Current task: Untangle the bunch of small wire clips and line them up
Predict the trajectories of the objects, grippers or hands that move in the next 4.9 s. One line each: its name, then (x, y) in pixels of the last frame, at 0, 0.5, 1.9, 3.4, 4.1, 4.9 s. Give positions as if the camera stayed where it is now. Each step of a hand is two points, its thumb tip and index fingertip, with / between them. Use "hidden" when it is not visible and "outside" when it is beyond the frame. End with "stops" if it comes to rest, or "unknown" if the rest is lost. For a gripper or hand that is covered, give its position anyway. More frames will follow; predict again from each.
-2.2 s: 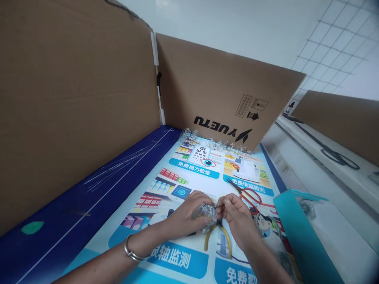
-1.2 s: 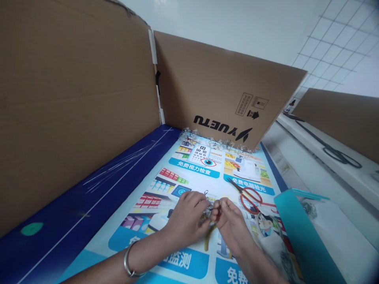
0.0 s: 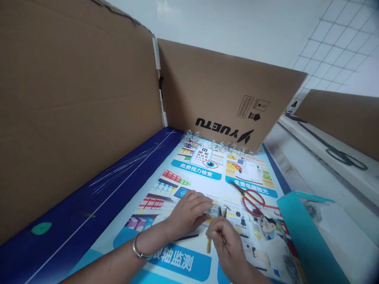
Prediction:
tangled bunch of silver wire clips: (210, 210) (203, 202) (204, 201) (200, 198) (204, 193) (200, 195)
left hand: (207, 213)/(213, 205) (205, 208)/(209, 197) (203, 202)/(208, 199) (203, 203)/(204, 195) (202, 200)/(204, 193) (186, 199)/(191, 198)
right hand: (215, 230)/(212, 237) (209, 226)/(208, 228) (224, 203)/(224, 210) (238, 198)/(237, 203) (279, 235)/(276, 240) (216, 199)/(209, 192)

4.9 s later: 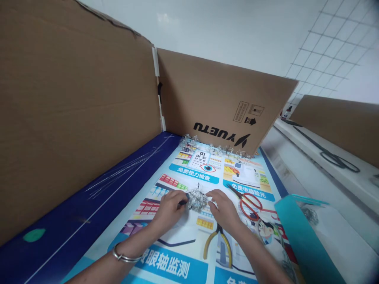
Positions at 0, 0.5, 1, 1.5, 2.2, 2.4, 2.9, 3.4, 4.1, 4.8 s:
left hand: (183, 204)/(188, 203) (189, 206)/(195, 199) (190, 208)/(195, 202) (194, 207)/(199, 199) (192, 208)/(198, 203) (193, 208)/(198, 208) (194, 207)/(199, 205) (195, 204)/(193, 213) (197, 211)/(197, 205) (196, 208)/(192, 210)
right hand: (213, 203)/(206, 196) (208, 206)/(207, 192) (208, 208)/(211, 193) (210, 210)/(213, 196) (209, 210)/(206, 199) (209, 210)/(206, 201) (206, 212)/(204, 202) (204, 210)/(203, 199) (205, 209)/(207, 205) (210, 207)/(208, 201)

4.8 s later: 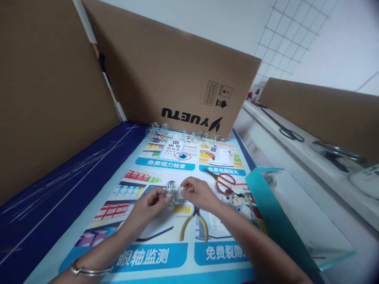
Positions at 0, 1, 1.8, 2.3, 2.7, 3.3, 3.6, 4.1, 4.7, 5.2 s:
tangled bunch of silver wire clips: (174, 193) (169, 191) (185, 179) stops
teal cardboard box: (290, 217) (292, 216) (294, 226) (287, 236) (279, 237) (286, 243) (278, 238) (279, 238) (280, 237) (270, 233)
small translucent plastic bag: hidden hidden (296, 217) (296, 217) (278, 212) hidden hidden hidden (288, 204) (266, 205)
small dark blue tube: hidden hidden hidden (276, 222) (276, 222) (276, 216) (271, 232) stops
right hand: (184, 192)/(182, 187) (285, 180)/(286, 184) (293, 264)/(279, 232) (316, 256)/(300, 247) (282, 233)/(268, 230) (281, 225)/(276, 216) (265, 215)/(256, 190) (284, 212)/(279, 213) (309, 191)/(297, 190) (281, 209)/(276, 211)

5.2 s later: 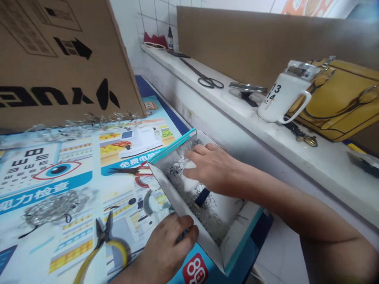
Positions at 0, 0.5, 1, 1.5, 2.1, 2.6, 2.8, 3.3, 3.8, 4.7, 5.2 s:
teal cardboard box: (205, 197) (204, 197) (204, 196) (204, 198) (205, 201) (210, 204) (209, 201) (214, 198) (212, 192) (205, 186) (200, 185)
small translucent plastic bag: (191, 175) (195, 170) (195, 170) (195, 170) (192, 179) (204, 176) (209, 175) (221, 172) (227, 168) (216, 174) (215, 175)
left hand: (186, 234)/(197, 230) (183, 234)/(197, 229) (183, 234)/(198, 229) (182, 236)/(196, 232) (188, 238)/(197, 232) (191, 232)/(200, 228) (192, 230)/(198, 227) (190, 238)/(196, 232) (188, 249)/(195, 238) (177, 213)/(185, 209) (163, 227)/(176, 219)
right hand: (197, 176)/(196, 179) (213, 191)/(212, 192) (218, 192)/(209, 199) unknown

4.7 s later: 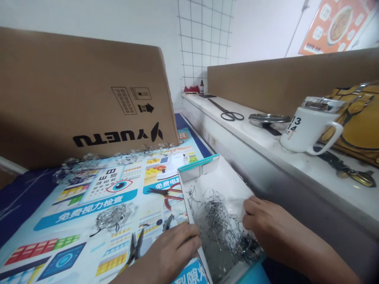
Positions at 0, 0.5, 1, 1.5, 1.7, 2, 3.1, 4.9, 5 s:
yellow-handled pliers: (133, 258) (133, 258) (133, 258) (133, 258) (133, 258) (133, 258) (132, 261) hidden outside
teal cardboard box: (220, 221) (215, 220) (224, 200) (221, 199) (219, 182) (227, 175) (210, 176) stops
small translucent plastic bag: (236, 207) (235, 208) (237, 199) (238, 205) (243, 178) stops
left hand: (193, 246)/(201, 244) (179, 259)/(191, 253) (199, 213)/(204, 214) (198, 212)/(203, 210) (204, 200)/(207, 196) (216, 188)/(218, 184) outside/(142, 266) outside outside
right hand: (257, 225)/(256, 236) (252, 227)/(253, 238) (251, 213)/(249, 220) (251, 204)/(245, 208) (250, 191)/(241, 185) (229, 220)/(222, 217) (198, 223)/(203, 224) (175, 201)/(176, 189) (175, 202)/(176, 189)

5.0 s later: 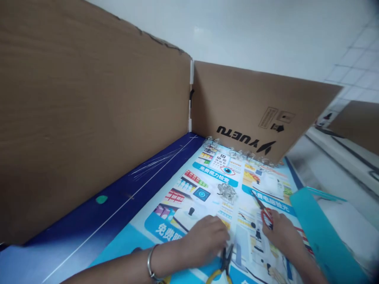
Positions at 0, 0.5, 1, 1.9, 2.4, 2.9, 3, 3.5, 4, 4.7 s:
red-handled scissors: (265, 214) (272, 215) (263, 229) (264, 230) (268, 242) (264, 236) stops
left hand: (226, 245)/(229, 242) (220, 198)/(224, 191) (223, 201)/(222, 197) (216, 219)/(216, 214) (215, 222)/(217, 217) (219, 219)/(220, 215) (220, 219)/(221, 216) (227, 227)/(223, 230) (221, 227)/(216, 240) (216, 221)/(214, 228)
right hand: (268, 224)/(270, 213) (276, 229)/(275, 221) (267, 247)/(269, 231) (318, 278)/(307, 268) (276, 251)/(278, 255) (268, 213)/(265, 215) (267, 212)/(264, 214) (228, 224)/(226, 225) (226, 240)/(220, 229) (241, 220)/(234, 221)

